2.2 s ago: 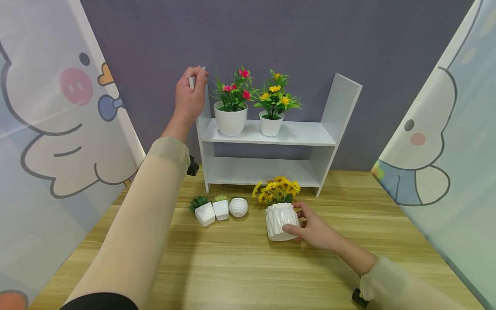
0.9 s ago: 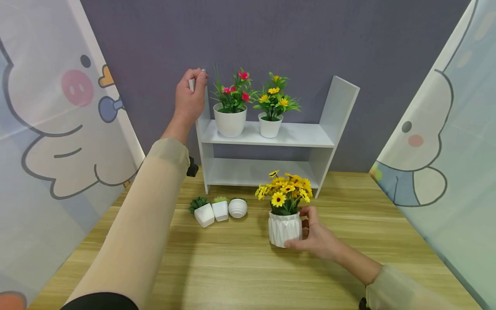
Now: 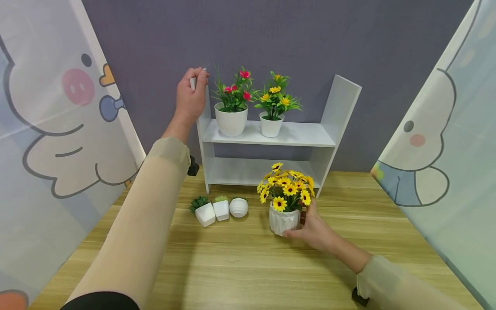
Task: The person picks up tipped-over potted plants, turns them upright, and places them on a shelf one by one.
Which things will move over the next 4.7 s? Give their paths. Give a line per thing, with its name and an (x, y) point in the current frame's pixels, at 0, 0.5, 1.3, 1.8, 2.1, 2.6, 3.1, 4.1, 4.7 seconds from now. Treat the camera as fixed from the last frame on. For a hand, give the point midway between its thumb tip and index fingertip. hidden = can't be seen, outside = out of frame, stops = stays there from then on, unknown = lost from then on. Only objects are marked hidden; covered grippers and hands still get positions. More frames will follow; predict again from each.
yellow daisies in ribbed white pot: (285, 208) (286, 207) (286, 208) (287, 208) (288, 208) (288, 198) (296, 182) (326, 123) (321, 112)
right hand: (295, 216) (291, 215) (286, 222) (283, 221) (283, 223) (291, 208) (299, 194) (326, 133) (321, 119)

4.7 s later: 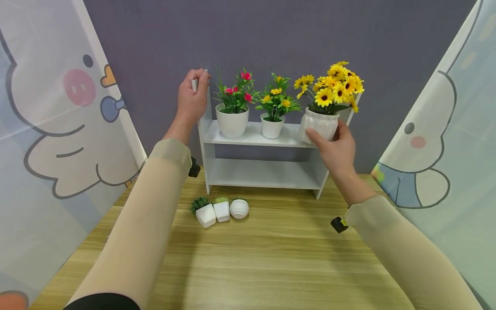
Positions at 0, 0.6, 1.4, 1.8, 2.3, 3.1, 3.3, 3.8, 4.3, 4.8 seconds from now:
right hand: (322, 121) (319, 123) (316, 125) (318, 124) (320, 124) (324, 132) (320, 141) (293, 190) (270, 214) (250, 219)

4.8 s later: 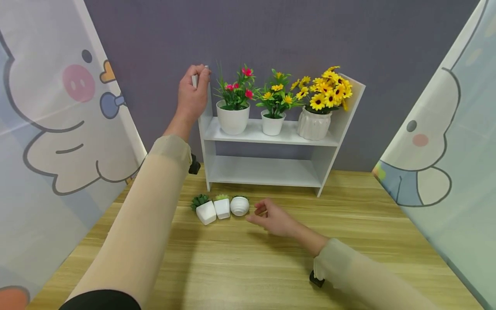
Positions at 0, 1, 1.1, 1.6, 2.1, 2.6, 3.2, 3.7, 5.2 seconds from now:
green succulent in round white pot: (239, 206) (240, 205) (241, 205) (243, 205) (248, 206) (247, 206) (250, 201) (275, 184) (309, 174)
right hand: (251, 216) (239, 212) (239, 210) (244, 212) (250, 214) (248, 213) (252, 205) (279, 189) (314, 179)

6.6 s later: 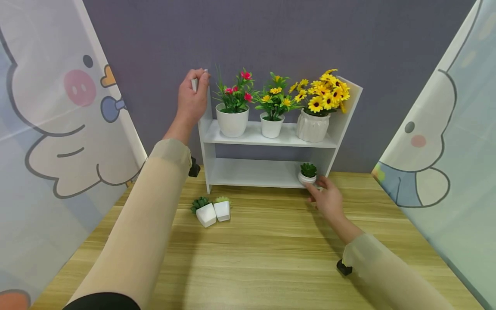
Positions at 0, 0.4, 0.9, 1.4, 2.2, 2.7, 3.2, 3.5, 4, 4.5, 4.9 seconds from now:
right hand: (316, 181) (314, 192) (288, 208) (266, 215) (230, 215) (223, 212) (226, 211) stops

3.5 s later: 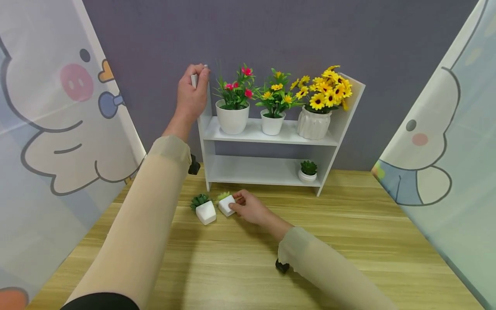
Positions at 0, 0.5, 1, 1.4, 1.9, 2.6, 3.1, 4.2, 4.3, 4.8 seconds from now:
light green succulent in square white pot: (226, 204) (227, 202) (228, 202) (229, 203) (232, 204) (234, 205) (234, 206) (254, 183) (258, 180) (266, 174)
right hand: (229, 205) (225, 202) (224, 204) (226, 205) (232, 208) (237, 213) (236, 212) (255, 185) (259, 181) (268, 175)

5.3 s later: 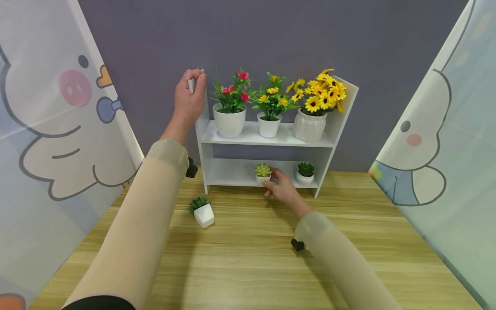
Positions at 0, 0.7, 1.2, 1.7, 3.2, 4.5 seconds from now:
right hand: (265, 175) (266, 173) (266, 178) (275, 189) (230, 224) (204, 221)

